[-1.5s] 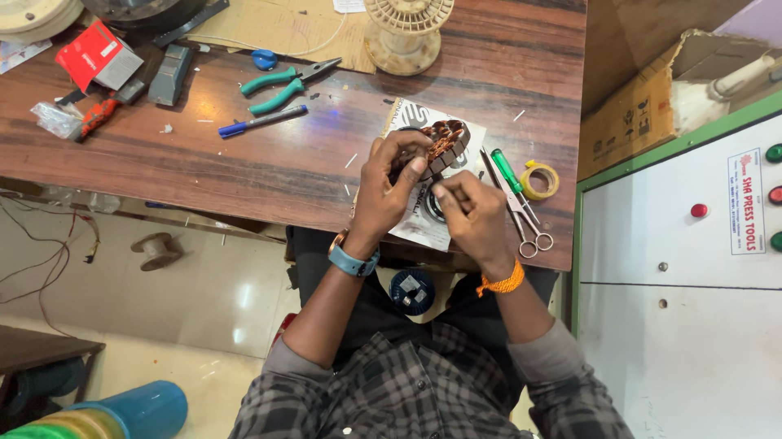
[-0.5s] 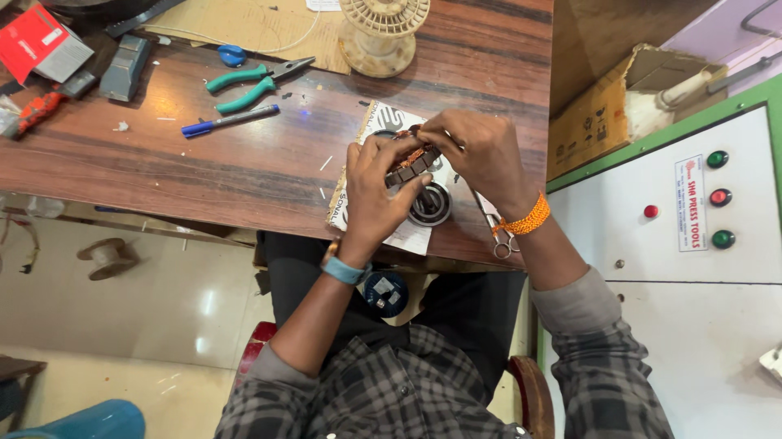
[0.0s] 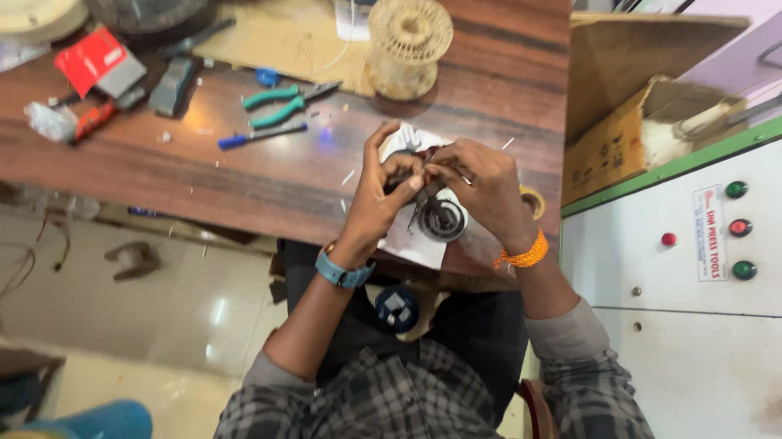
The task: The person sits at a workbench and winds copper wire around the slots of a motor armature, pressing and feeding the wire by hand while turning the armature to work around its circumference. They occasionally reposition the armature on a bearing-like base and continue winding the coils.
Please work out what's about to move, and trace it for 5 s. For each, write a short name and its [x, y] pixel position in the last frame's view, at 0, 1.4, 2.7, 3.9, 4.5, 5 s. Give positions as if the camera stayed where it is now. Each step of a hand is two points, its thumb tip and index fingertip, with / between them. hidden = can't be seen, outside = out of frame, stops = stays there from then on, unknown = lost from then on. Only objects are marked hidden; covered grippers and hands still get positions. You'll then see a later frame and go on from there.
copper-wound motor armature: [418, 171] [428, 178] [436, 174] [426, 175] [433, 172] [438, 176]
left hand: [420, 179]/[397, 128] [442, 196]/[435, 164] [450, 199]/[428, 143] [437, 185]/[395, 116] [433, 189]/[403, 129] [457, 201]/[410, 137]
right hand: [430, 166]/[438, 160] [451, 159]/[452, 154] [457, 218]/[459, 218] [436, 154]/[447, 150] [448, 191]/[457, 197] [459, 211]/[462, 218]

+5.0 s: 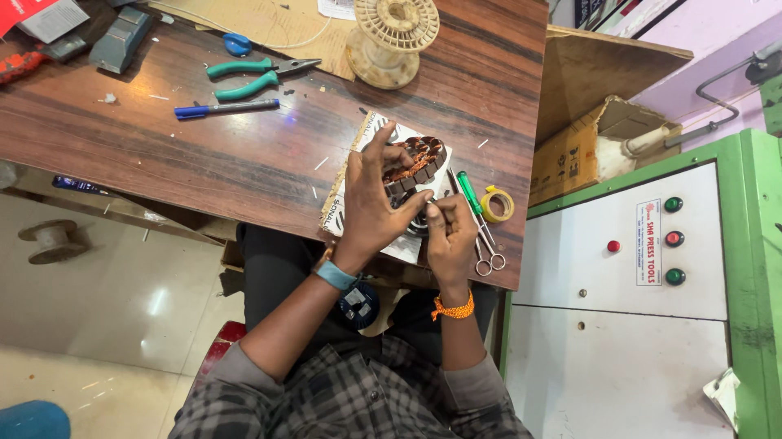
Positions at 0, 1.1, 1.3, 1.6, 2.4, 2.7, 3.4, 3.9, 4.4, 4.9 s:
left hand: [429, 194]/[389, 123] [394, 158]/[375, 108] [401, 163]/[376, 107] [406, 170]/[412, 138] [417, 189]/[425, 151] [412, 190]/[412, 158] [423, 190]/[412, 158] stops
right hand: [430, 206]/[432, 213] [408, 151]/[429, 143] [407, 155]/[431, 147] [427, 188]/[436, 189] [453, 182]/[457, 180] [443, 153]/[452, 153] [460, 201]/[465, 203] [466, 159]/[471, 162] [456, 168]/[458, 168] [449, 218]/[449, 216]

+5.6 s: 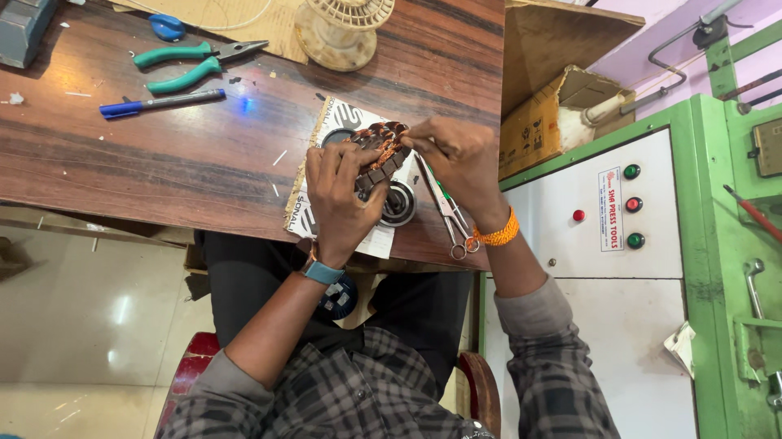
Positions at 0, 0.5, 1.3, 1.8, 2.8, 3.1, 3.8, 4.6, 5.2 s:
copper-wound motor armature: [380, 154] [373, 155] [384, 158] [384, 155] [362, 157] [352, 164] [374, 152] [371, 144] [359, 144]
left hand: [383, 180]/[373, 156] [370, 157]/[334, 95] [388, 182]/[383, 161] [390, 187]/[376, 163] [369, 184]/[368, 137] [358, 191]/[363, 143] [374, 175]/[377, 138] [374, 166]/[368, 133] [350, 161]/[318, 78]
right hand: [404, 139]/[409, 136] [385, 124]/[390, 116] [390, 184]/[398, 182] [405, 179]/[402, 177] [363, 194]/[368, 185] [354, 199]/[354, 193] [377, 195]/[372, 190] [406, 149]/[411, 145] [365, 123]/[377, 119]

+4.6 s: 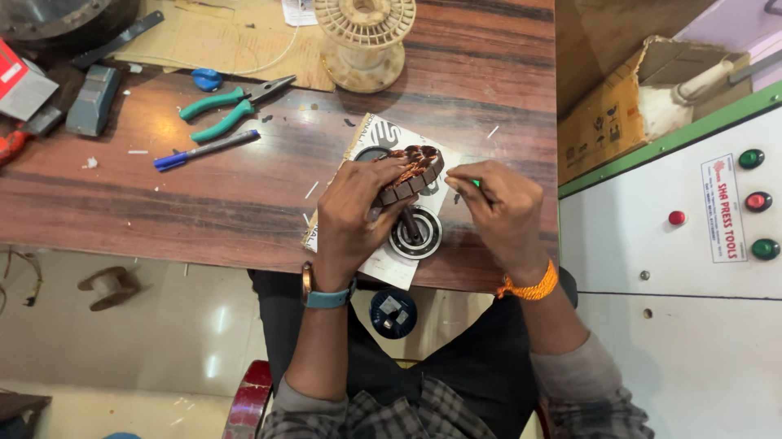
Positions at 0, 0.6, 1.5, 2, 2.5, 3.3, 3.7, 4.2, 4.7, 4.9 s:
copper-wound motor armature: [408, 176] [392, 179] [406, 181] [407, 178] stops
left hand: [414, 198]/[402, 165] [377, 205]/[342, 112] [430, 208]/[408, 163] [425, 196]/[410, 164] [379, 187]/[329, 111] [394, 182]/[380, 143] [396, 181]/[387, 153] [390, 179]/[386, 158] stops
right hand: [450, 176]/[456, 170] [398, 153]/[411, 147] [431, 220]/[438, 221] [449, 167]/[456, 161] [402, 153]/[414, 144] [431, 201]/[436, 194] [432, 195]/[434, 186] [419, 208]/[418, 197] [426, 204]/[421, 191] [424, 200]/[412, 191]

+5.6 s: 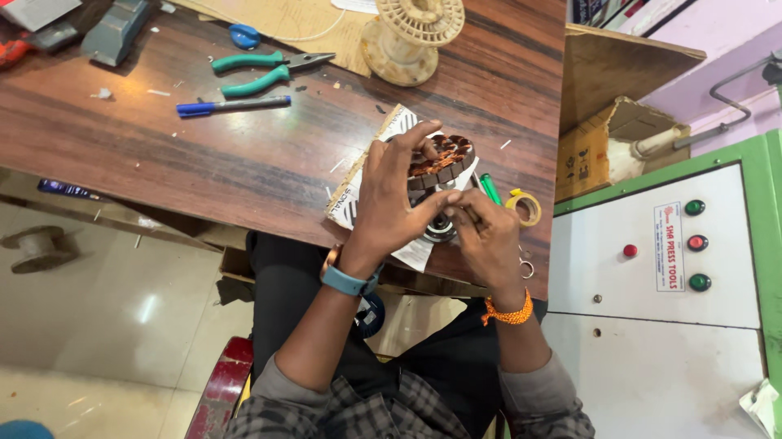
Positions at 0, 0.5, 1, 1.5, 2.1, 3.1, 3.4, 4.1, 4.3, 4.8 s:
left hand: [453, 192]/[432, 135] [455, 185]/[451, 150] [456, 186]/[443, 136] [433, 159]/[397, 93] [456, 197]/[447, 139] [449, 185]/[450, 148] [449, 185]/[450, 148] [431, 167]/[413, 105] [431, 167]/[437, 141] [461, 191]/[451, 144]
right hand: [448, 206]/[449, 199] [496, 166]/[504, 162] [463, 147]/[477, 146] [436, 152]/[451, 147] [444, 208]/[450, 204] [467, 155]/[479, 152] [471, 147]/[480, 144] [447, 157]/[457, 149] [455, 178]/[463, 178] [458, 210]/[456, 206]

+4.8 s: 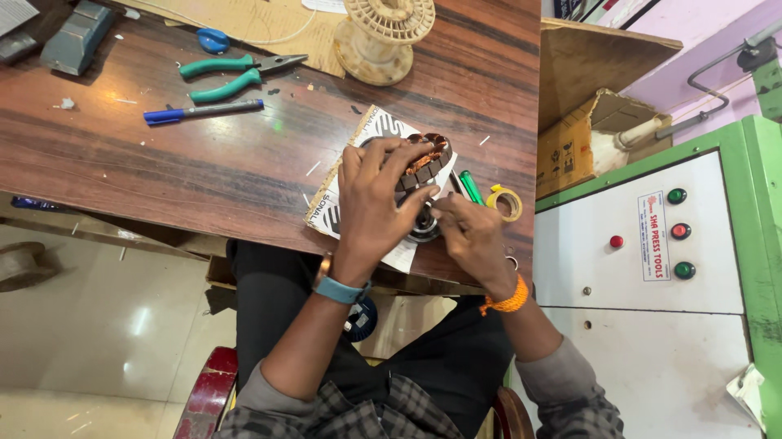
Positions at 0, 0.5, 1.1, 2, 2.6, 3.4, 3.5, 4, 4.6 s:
left hand: [436, 189]/[423, 142] [427, 184]/[421, 150] [394, 156]/[363, 97] [435, 194]/[427, 149] [414, 196]/[419, 157] [412, 200]/[418, 160] [413, 199]/[420, 156] [424, 194]/[421, 161] [428, 201]/[410, 142]
right hand: [437, 208]/[435, 204] [459, 156]/[460, 150] [418, 127]/[429, 122] [433, 201]/[441, 201] [455, 190]/[453, 184] [447, 165]/[455, 158] [449, 185]/[456, 185] [456, 202]/[459, 199] [437, 149]/[442, 142]

